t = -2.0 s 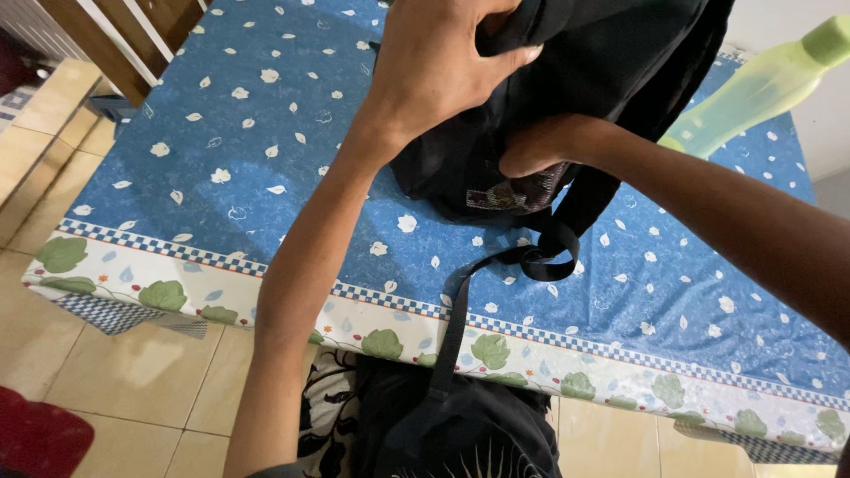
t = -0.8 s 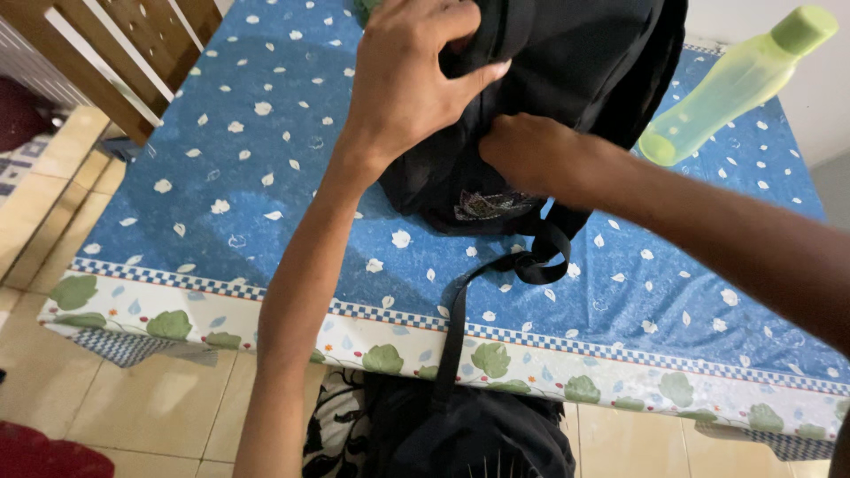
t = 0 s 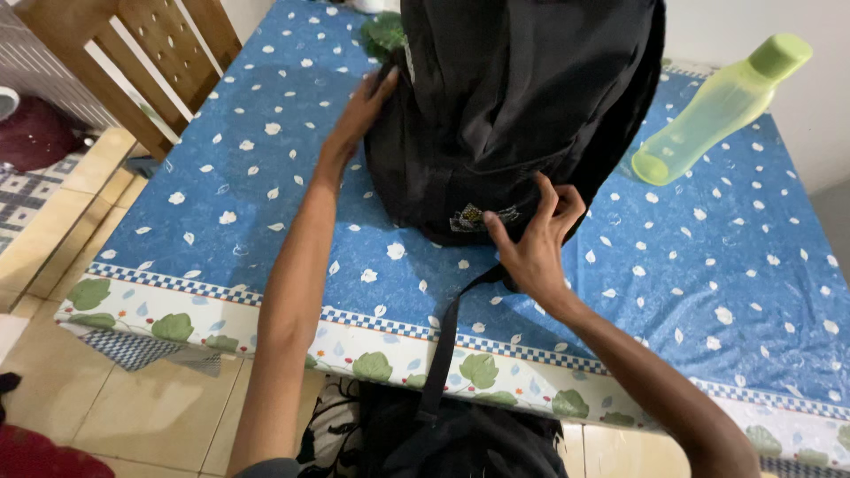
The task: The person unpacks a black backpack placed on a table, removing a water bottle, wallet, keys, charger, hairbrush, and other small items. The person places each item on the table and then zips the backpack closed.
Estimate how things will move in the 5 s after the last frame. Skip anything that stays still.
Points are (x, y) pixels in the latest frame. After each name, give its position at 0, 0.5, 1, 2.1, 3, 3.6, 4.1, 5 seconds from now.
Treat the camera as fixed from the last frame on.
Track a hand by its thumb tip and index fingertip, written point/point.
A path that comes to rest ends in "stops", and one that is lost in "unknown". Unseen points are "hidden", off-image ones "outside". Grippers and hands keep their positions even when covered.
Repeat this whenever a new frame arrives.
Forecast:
black backpack: (511, 104) (512, 95) (494, 104) (478, 111) (524, 108) (574, 132) (521, 98) (521, 106)
left hand: (396, 70)/(384, 61) (374, 101)/(365, 95) (351, 159)/(362, 198) (382, 144)/(378, 139) (516, 128)/(436, 67) (548, 131)/(528, 80) (489, 105)/(448, 80) (465, 170)/(427, 91)
right hand: (486, 218)/(542, 172) (534, 200)/(551, 151) (590, 148)/(592, 129) (575, 144)/(578, 118) (540, 223)/(593, 152) (566, 231)/(578, 186) (521, 147)/(625, 94) (584, 144)/(603, 80)

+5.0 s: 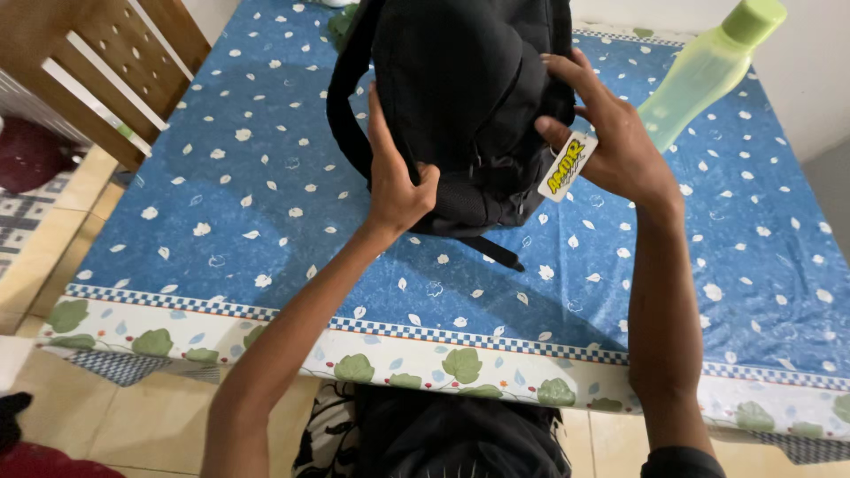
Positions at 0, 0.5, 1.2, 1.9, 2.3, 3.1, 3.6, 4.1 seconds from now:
black backpack: (465, 96) (459, 98) (468, 91) (474, 101) (496, 101) (456, 71) (455, 86) (514, 102)
light green water bottle: (700, 80) (700, 80) (700, 80) (700, 80) (717, 68) (601, 77) (550, 69) (518, 75)
left hand: (423, 166)/(369, 89) (431, 151)/(429, 144) (445, 230)/(455, 199) (427, 187)/(459, 189) (440, 170)/(460, 162) (442, 196)/(448, 192) (447, 196)/(451, 196) (429, 62)/(408, 26)
right hand: (536, 129)/(547, 60) (546, 182)/(538, 87) (461, 138)/(524, 53) (690, 61)/(806, 26) (664, 97)/(725, 78) (491, 156)/(527, 94) (480, 144)/(545, 79) (467, 163)/(536, 56)

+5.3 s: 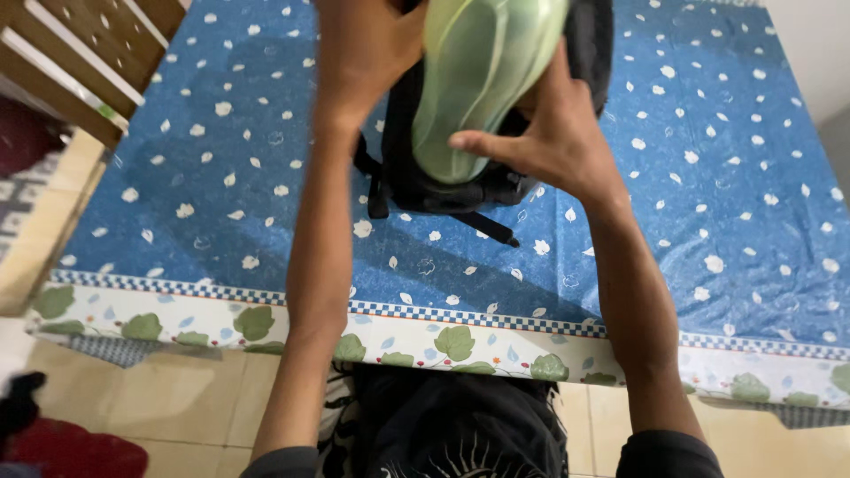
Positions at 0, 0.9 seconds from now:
light green water bottle: (489, 60) (524, 48)
left hand: outside (455, 169)/outside
right hand: (461, 146)/(522, 31) (479, 133)/(561, 9)

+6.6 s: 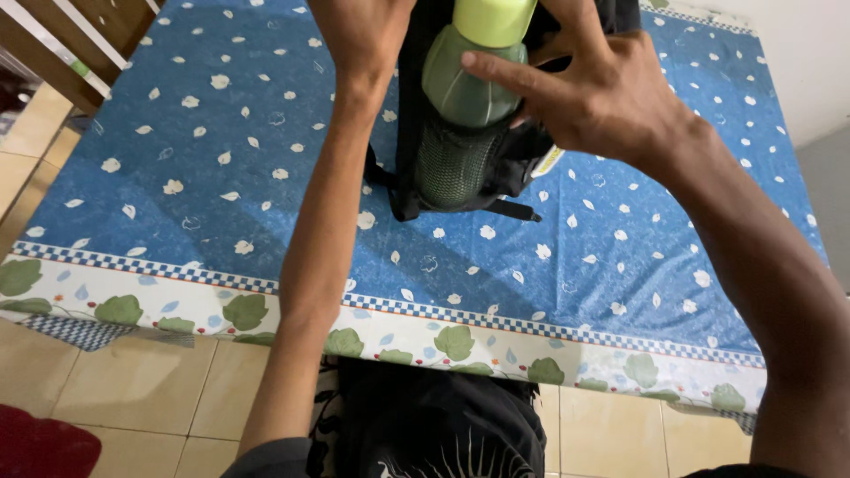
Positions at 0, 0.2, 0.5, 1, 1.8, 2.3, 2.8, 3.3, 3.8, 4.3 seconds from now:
black backpack: hidden hidden (514, 62) (513, 48) (551, 38) stops
light green water bottle: (471, 93) (481, 104) (473, 117) (473, 111) (398, 21) stops
right hand: (515, 92)/(469, 70) (550, 101)/(520, 82) (659, 47)/(646, 30) (568, 91)/(560, 66) (567, 191)/(573, 201) (542, 255)/(560, 208) (534, 271)/(537, 229) unknown

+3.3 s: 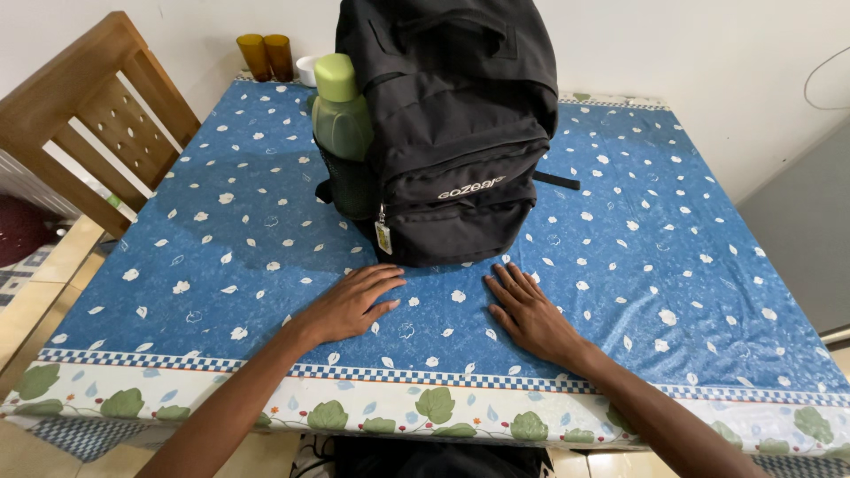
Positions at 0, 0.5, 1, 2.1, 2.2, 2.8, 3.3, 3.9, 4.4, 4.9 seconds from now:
light green water bottle: (343, 131) (343, 131) (343, 131) (343, 131) (343, 131) (343, 131) (343, 131) (343, 131) (341, 123) (336, 96)

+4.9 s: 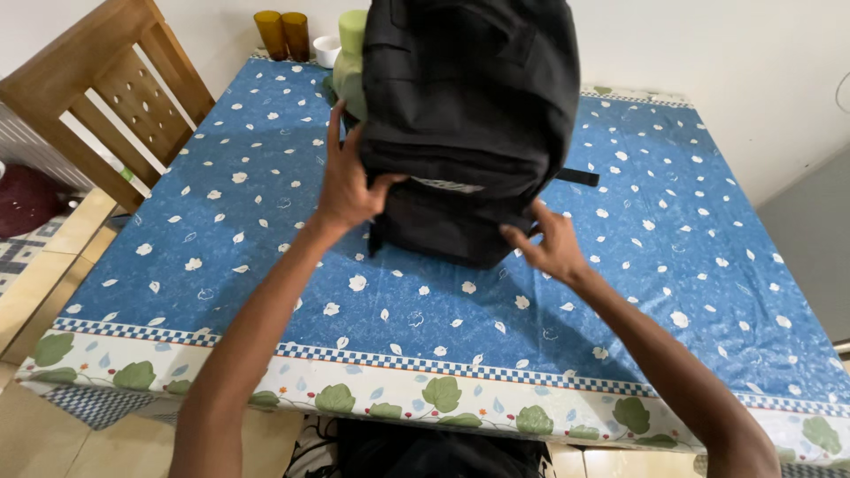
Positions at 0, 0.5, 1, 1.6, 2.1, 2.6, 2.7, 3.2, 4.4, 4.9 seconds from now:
black backpack: (467, 126) (430, 129) (405, 144) (439, 144) (462, 143) (458, 142) (467, 141) (464, 140) (414, 114) (397, 129)
small red and white sticker: hidden hidden hidden hidden hidden hidden hidden hidden (367, 185) (229, 307)
left hand: (404, 172)/(368, 110) (347, 131)/(324, 61) (432, 176)/(396, 95) (491, 103)/(486, 30) unknown
right hand: (507, 227)/(514, 211) (414, 267)/(443, 248) (505, 229)/(503, 222) (524, 207)/(503, 208) (533, 190)/(542, 192) (539, 202)/(544, 204) (538, 202)/(543, 203) (542, 205)/(545, 204) (405, 186)/(383, 177) (231, 290)/(223, 296)

